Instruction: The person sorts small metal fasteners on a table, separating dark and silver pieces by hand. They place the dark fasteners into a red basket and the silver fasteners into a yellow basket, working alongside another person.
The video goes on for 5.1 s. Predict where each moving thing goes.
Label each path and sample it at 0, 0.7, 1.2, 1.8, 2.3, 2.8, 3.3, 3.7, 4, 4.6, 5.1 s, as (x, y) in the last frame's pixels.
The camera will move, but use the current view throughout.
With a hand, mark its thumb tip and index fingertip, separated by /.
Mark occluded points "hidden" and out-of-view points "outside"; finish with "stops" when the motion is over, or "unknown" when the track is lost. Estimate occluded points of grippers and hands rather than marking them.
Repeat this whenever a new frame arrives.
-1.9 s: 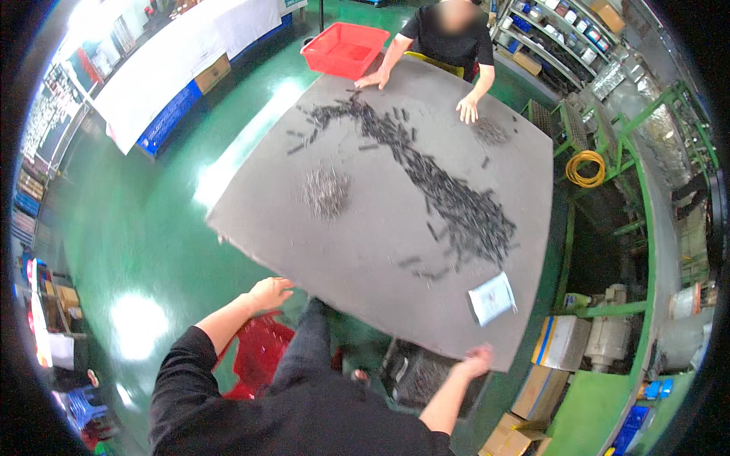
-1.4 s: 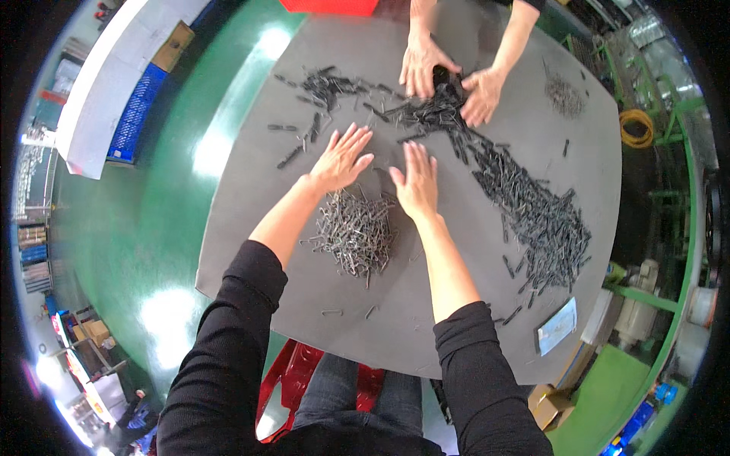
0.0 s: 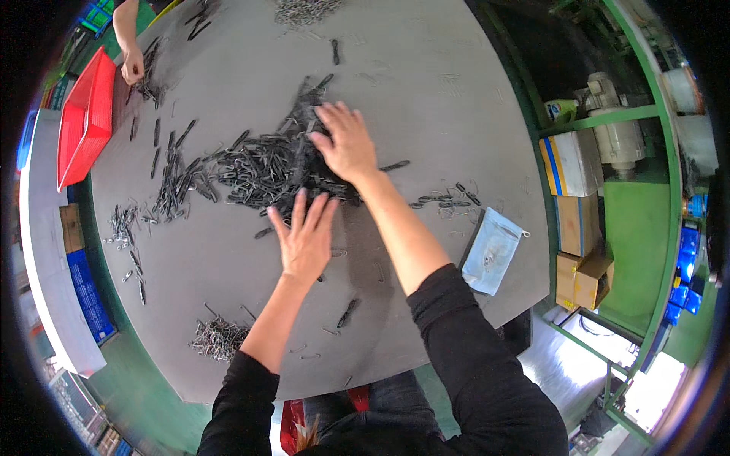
light blue pouch: (493, 251) (493, 251) (493, 251) (493, 251) (493, 251) (493, 251) (465, 251) (398, 246) (432, 224) (506, 189) (506, 189)
pile of black fasteners: (279, 165) (228, 197) stops
small bunch of silver hooks: hidden hidden hidden hidden (385, 86) (399, 177) (392, 174) (392, 174) (392, 174) (401, 183) (370, 288)
left hand: (325, 225)/(330, 201) (332, 326)/(347, 308) (376, 290)/(388, 269) (306, 93)/(293, 72) (325, 44)/(311, 27) (384, 173)/(397, 149) (469, 253)/(458, 246) (386, 254)/(387, 240) (423, 237)/(418, 215) (356, 310)/(361, 293) (329, 338)/(341, 324)
right hand: (311, 136)/(321, 108) (418, 189)/(443, 175) (292, 186)/(298, 152) (458, 35)/(474, 29) (404, 72)/(398, 54) (457, 194)/(465, 170) (513, 238)/(512, 229) (427, 175)/(439, 152) (452, 229)/(452, 212) (395, 168)/(408, 140) (350, 294)/(345, 273)

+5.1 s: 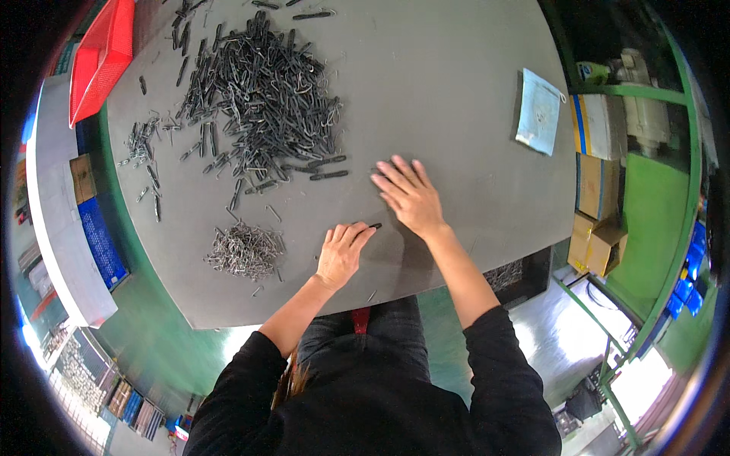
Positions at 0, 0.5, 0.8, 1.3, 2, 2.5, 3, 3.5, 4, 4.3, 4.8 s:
pile of silver hooks: (244, 251) (244, 251) (244, 251) (244, 251) (244, 251) (244, 251) (244, 251) (244, 251) (246, 242) (243, 227) (275, 224)
small bunch of silver hooks: (405, 192) (429, 214) (477, 194) hidden hidden hidden hidden hidden hidden hidden hidden
single black fastener: (374, 227) (365, 234) (365, 235) (355, 246) stops
left hand: (358, 246)/(372, 229) (352, 248)/(363, 236) (350, 248)/(360, 236) (313, 278)/(318, 267) (310, 317)/(312, 311) (284, 334)/(279, 327) (313, 346)/(299, 344) (308, 336)/(300, 339) (261, 234)/(244, 221) (235, 233)/(226, 218) (253, 230)/(253, 209)
right hand: (383, 198)/(380, 174) (393, 174)/(401, 153) (473, 166)/(484, 149) (530, 249)/(544, 246) (320, 266)/(331, 246) (431, 298)/(436, 289) (413, 318)/(421, 316) (405, 326)/(408, 317) (287, 227)/(288, 207) (237, 238)/(237, 211) (273, 217)/(267, 201)

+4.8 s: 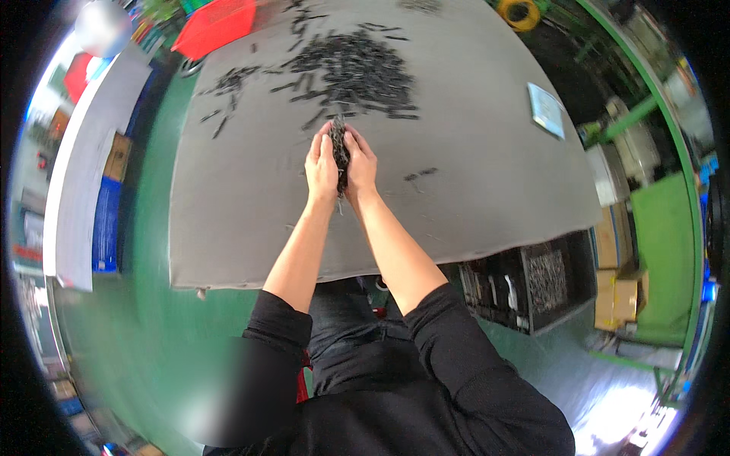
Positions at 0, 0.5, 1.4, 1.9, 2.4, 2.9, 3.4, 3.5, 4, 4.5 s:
pile of silver hooks: (340, 154) (568, 216) hidden hidden hidden hidden hidden hidden hidden hidden
small bunch of silver hooks: hidden (301, 168) (301, 168) (301, 168) (303, 195) (329, 186) (386, 179) (423, 178) hidden hidden
single black fastener: (421, 174) (421, 174) (421, 174) (342, 184) (224, 219) (226, 217) (228, 215) (228, 215) (235, 216) (353, 218)
left hand: (325, 136)/(331, 124) (576, 197)/(581, 191) (391, 178)/(384, 163) (337, 188)/(334, 178) (221, 228)/(221, 223) (222, 226)/(223, 221) (222, 223)/(223, 219) (220, 223)/(221, 219) (228, 222)/(230, 216) (344, 221)/(345, 217)
right hand: (347, 134)/(343, 126) (585, 211)/(584, 201) (485, 180)/(499, 166) (355, 179)/(359, 151) (284, 251)/(272, 227) (308, 186)/(309, 162) (363, 170)/(366, 149) (404, 166)/(407, 146) (559, 245)/(574, 239) (469, 219)/(474, 199)

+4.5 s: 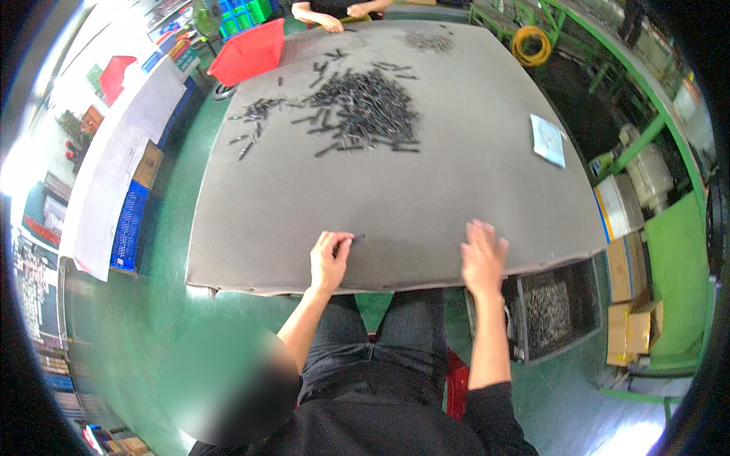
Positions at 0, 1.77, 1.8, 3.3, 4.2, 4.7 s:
red plastic basket: (248, 54) (252, 76) (247, 80) (228, 185) stops
left hand: (347, 241)/(349, 237) (250, 78)/(251, 64) (248, 80)/(250, 68) (337, 208)/(337, 194) (369, 159)/(363, 152) (360, 145)/(359, 152)
right hand: (467, 247)/(473, 228) (281, 112)/(278, 103) (288, 107)/(285, 98) (392, 168)/(386, 160) (410, 165)/(417, 159) (409, 153)/(415, 146)

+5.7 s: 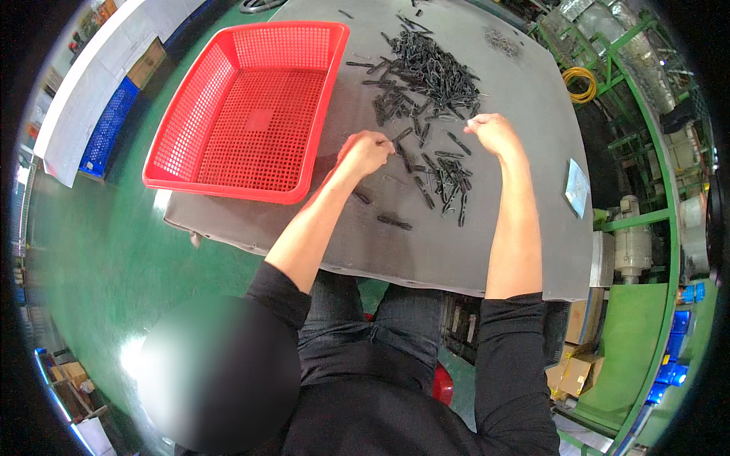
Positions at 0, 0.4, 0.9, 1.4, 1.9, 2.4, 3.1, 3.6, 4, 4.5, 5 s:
left hand: (388, 145)/(385, 148) (245, 99)/(231, 98) (411, 154)/(393, 156) (387, 141)/(384, 131) (411, 163)/(404, 152) (440, 182)/(422, 177) (432, 176)/(426, 165) (396, 130)/(399, 135) (416, 204)/(410, 193) (254, 96)/(239, 82) (443, 193)/(438, 183)
right hand: (467, 125)/(466, 129) (277, 61)/(289, 60) (454, 146)/(465, 141) (434, 150)/(441, 141) (449, 148)/(456, 149) (454, 155)/(461, 159) (496, 154)/(490, 158) (447, 172)/(454, 170) (432, 151)/(443, 156) (278, 38)/(291, 42) (449, 166)/(456, 166)

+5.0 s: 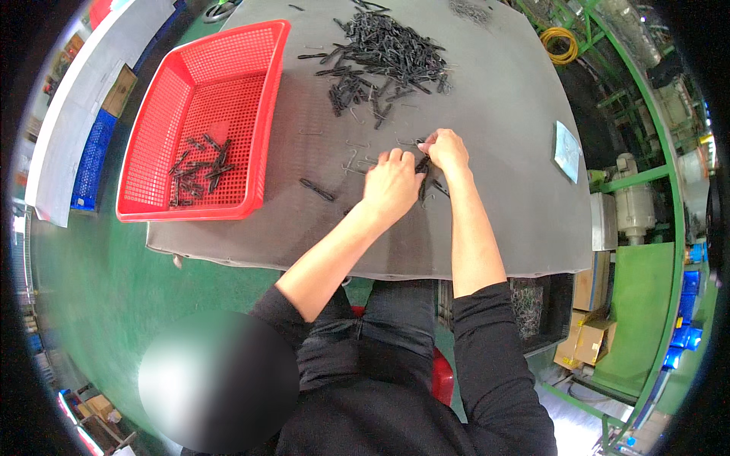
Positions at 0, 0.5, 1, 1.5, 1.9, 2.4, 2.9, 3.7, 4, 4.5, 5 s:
left hand: (414, 177)/(407, 166) (411, 169)/(411, 153) (338, 167)/(346, 164) (324, 197)/(315, 186) (286, 172)/(274, 164) (300, 103)/(303, 93) (362, 96)/(355, 92) (375, 89)/(355, 92) (374, 102)/(365, 100) (399, 117)/(379, 118) (384, 130)/(372, 130)
right hand: (422, 146)/(429, 145) (436, 198)/(445, 192) (440, 204)/(448, 201) (404, 222)/(406, 214) (357, 191)/(366, 184) (312, 74)/(318, 67) (392, 112)/(394, 102) (399, 123)/(402, 117) (451, 110)/(448, 112) (412, 108)/(423, 110) (447, 93)/(443, 99)

